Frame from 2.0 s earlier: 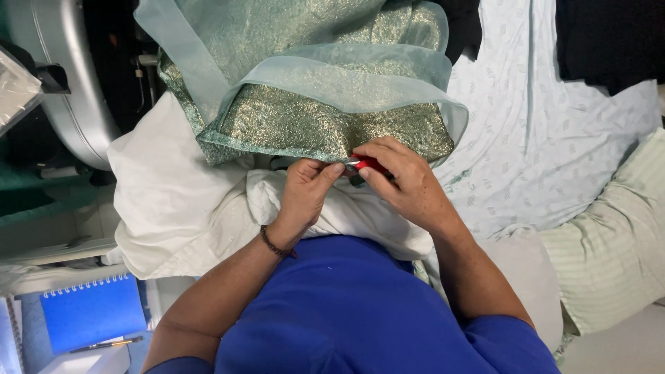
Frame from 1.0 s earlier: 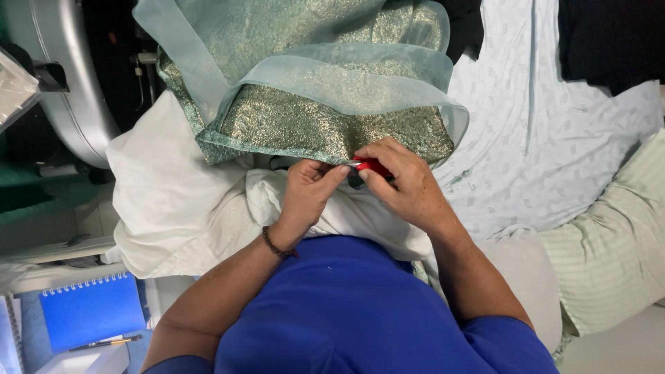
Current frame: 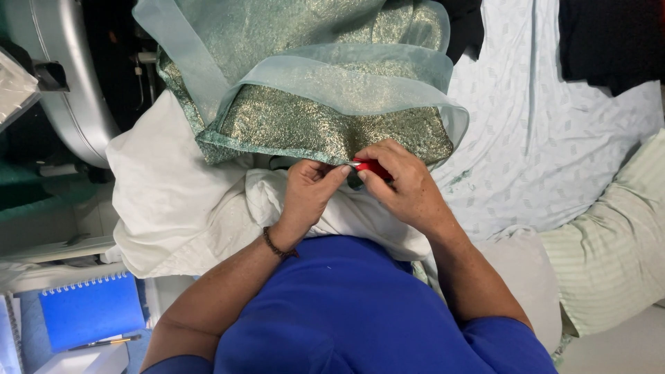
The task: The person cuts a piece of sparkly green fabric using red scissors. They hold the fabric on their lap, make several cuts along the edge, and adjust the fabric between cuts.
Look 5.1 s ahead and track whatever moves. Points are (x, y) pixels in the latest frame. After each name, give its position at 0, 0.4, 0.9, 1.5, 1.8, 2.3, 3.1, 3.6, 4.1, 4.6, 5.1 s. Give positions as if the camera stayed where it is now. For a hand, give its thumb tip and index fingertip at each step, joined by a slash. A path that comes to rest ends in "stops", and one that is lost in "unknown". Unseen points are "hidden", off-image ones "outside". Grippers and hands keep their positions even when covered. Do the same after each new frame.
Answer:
left hand: (340, 171)/(340, 168) (341, 171)/(341, 169) (342, 170)/(343, 168) (344, 170)/(344, 170) (347, 170)/(346, 171) (345, 168)/(344, 170) (344, 170)/(344, 173) (343, 170)/(342, 174) (346, 172)/(347, 174) (347, 173)/(349, 174) (356, 173)/(355, 168)

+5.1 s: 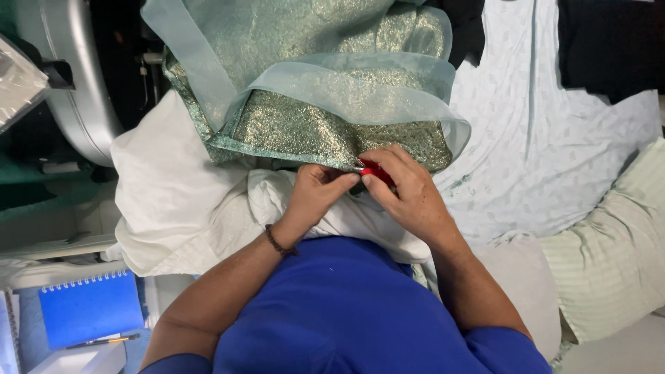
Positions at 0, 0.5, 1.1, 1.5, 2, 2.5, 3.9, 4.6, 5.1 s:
left hand: (359, 176)/(358, 170) (340, 172)/(342, 169) (354, 171)/(357, 167) (357, 168)/(359, 169) (359, 168)/(360, 169) (356, 174)/(356, 179) (353, 174)/(356, 177) (353, 175)/(355, 180) (352, 173)/(354, 174)

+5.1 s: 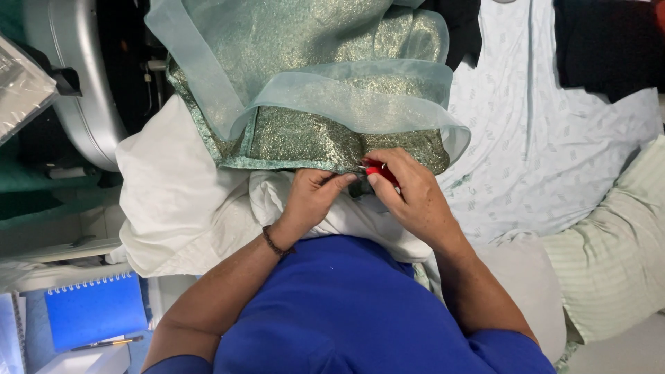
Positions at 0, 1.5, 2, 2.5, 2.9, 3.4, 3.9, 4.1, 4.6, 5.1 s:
sparkly green fabric with sheer layer: (314, 93) (320, 88) (317, 85) (317, 73) (316, 75) (319, 91) (320, 75) (319, 77) (316, 67) (292, 72)
small red scissors: (376, 172) (441, 189) (398, 163) (389, 160) (380, 161) (500, 164) (405, 161) (404, 147) (454, 95) (461, 81)
left hand: (350, 176)/(353, 176) (333, 164)/(328, 151) (312, 148)/(317, 137) (311, 146)/(315, 146) (306, 141)/(317, 155) (301, 156)/(302, 156) (345, 146)/(295, 87) (353, 147)/(338, 108) (332, 143)/(301, 63) (185, 98)/(225, 80)
right hand: (369, 174)/(367, 155) (422, 192)/(424, 180) (376, 158)/(375, 153) (363, 153)/(362, 148) (359, 151)/(353, 147) (482, 160)/(491, 143) (390, 156)/(406, 133) (386, 139)/(392, 137) (421, 96)/(422, 79) (425, 92)/(425, 71)

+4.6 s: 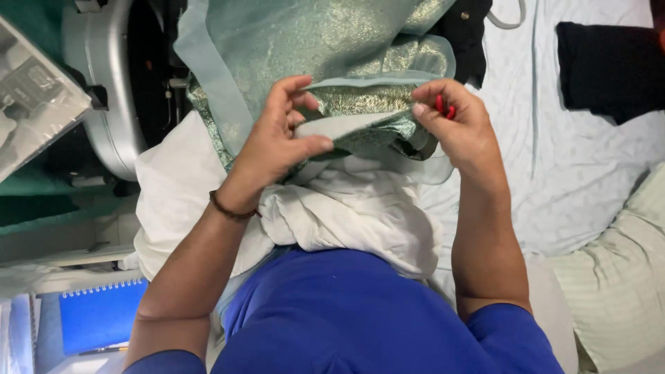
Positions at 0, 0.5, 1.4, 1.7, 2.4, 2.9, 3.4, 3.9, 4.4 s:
sparkly green fabric with sheer layer: (317, 83) (293, 85) (313, 80) (309, 79) (310, 75) (302, 75) (304, 74) (305, 72) (309, 74)
small red scissors: (445, 107) (446, 92) (417, 106) (420, 110) (369, 98) (391, 95) (402, 93) (403, 122) (410, 140)
left hand: (330, 150)/(303, 80) (199, 108)/(234, 93) (303, 116)/(309, 133) (309, 120)/(306, 107) (322, 107)/(321, 103) (345, 127)/(344, 125) (342, 131)/(342, 129) (341, 122)/(344, 128) (353, 139)/(349, 132)
right hand: (414, 109)/(415, 94) (414, 102)/(414, 84) (395, 114)/(392, 92) (397, 118)/(394, 99) (351, 113)/(342, 79) (369, 116)/(356, 71) (378, 113)/(371, 70) (373, 132)/(382, 90) (387, 145)/(387, 116)

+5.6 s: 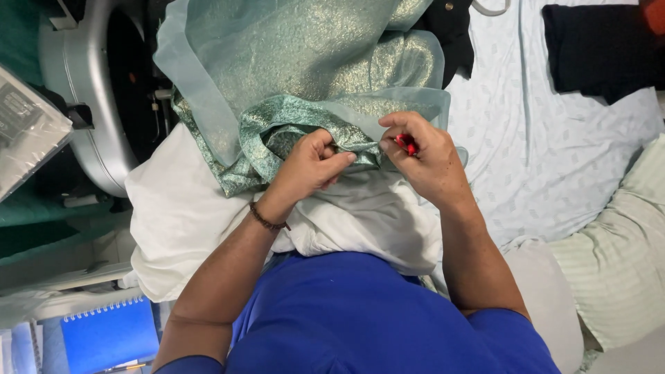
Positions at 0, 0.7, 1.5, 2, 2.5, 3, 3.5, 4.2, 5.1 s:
small red scissors: (406, 144) (404, 135) (396, 158) (373, 171) (372, 168) (373, 170) (372, 168) (369, 167) (396, 153)
left hand: (352, 157)/(338, 161) (351, 157)/(339, 177) (354, 147)/(335, 182) (358, 144)/(341, 190) (359, 144)/(342, 192) (358, 143)/(343, 191) (358, 143)/(344, 192) (358, 144)/(342, 193) (362, 192)/(345, 194)
right hand: (389, 145)/(382, 126) (388, 138)/(383, 118) (377, 173)/(384, 142) (374, 173)/(368, 151) (373, 170)/(364, 152) (371, 172)/(364, 152) (370, 169)/(365, 149) (364, 170)/(358, 149) (380, 150)/(380, 131)

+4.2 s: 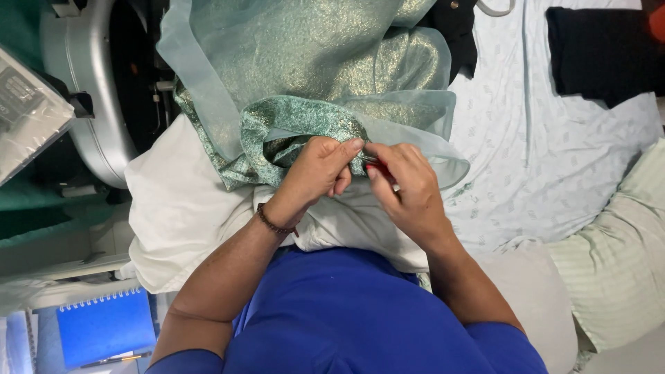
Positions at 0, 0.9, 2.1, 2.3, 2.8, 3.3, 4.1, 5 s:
small red scissors: (374, 163) (402, 150) (382, 166) (383, 165) (382, 166) (388, 182) (401, 168) (394, 175)
left hand: (363, 139)/(346, 188) (366, 188)/(349, 189) (362, 139)/(348, 184) (362, 141)/(349, 185) (363, 141)/(349, 188) (367, 145)/(352, 195) (360, 170)/(347, 190) (348, 148)/(373, 163)
right hand: (369, 166)/(364, 144) (385, 146)/(387, 126) (373, 168)/(370, 155) (373, 167)/(371, 154) (373, 168)/(369, 155) (386, 165)/(385, 150) (384, 165)/(382, 141) (369, 168)/(365, 156)

